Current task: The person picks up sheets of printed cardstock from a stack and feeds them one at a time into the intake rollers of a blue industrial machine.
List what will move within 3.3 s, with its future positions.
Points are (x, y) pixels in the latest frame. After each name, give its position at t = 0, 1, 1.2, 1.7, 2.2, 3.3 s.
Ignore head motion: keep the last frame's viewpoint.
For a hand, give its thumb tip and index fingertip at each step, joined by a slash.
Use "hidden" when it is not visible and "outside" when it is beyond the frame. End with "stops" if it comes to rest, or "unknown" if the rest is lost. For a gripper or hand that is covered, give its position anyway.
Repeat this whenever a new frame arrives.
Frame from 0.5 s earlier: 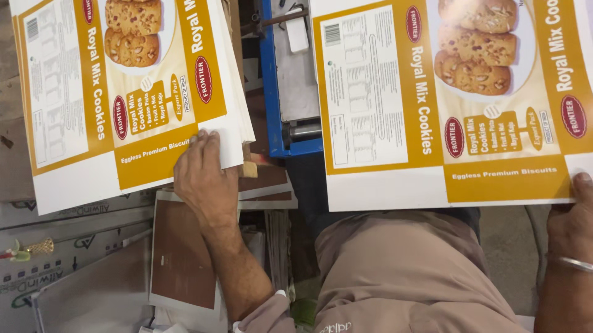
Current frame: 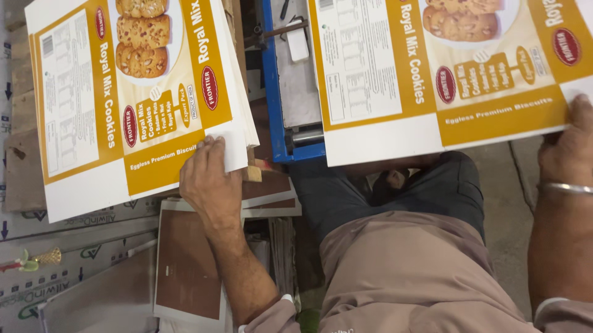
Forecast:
printed cookie box cardstock sheet: (449, 32) outside outside hidden hidden hidden
printed cookie box cardstock sheet: (132, 85) (219, 70) (271, 60) (450, 26) (459, 72) (442, 30)
printed cookie box cardstock sheet: hidden (132, 60) (132, 60) (132, 60) (132, 60) (123, 111)
left hand: (233, 154)/(220, 139) (313, 161)/(306, 128) (375, 182)/(359, 140) (234, 159)/(226, 138) (230, 151)/(217, 133) (203, 158)/(197, 137)
right hand: (580, 100)/(568, 85) (402, 155)/(384, 134) (408, 133)/(397, 114) (568, 90)/(585, 70) (577, 161)/(582, 148) (443, 137)/(428, 126)

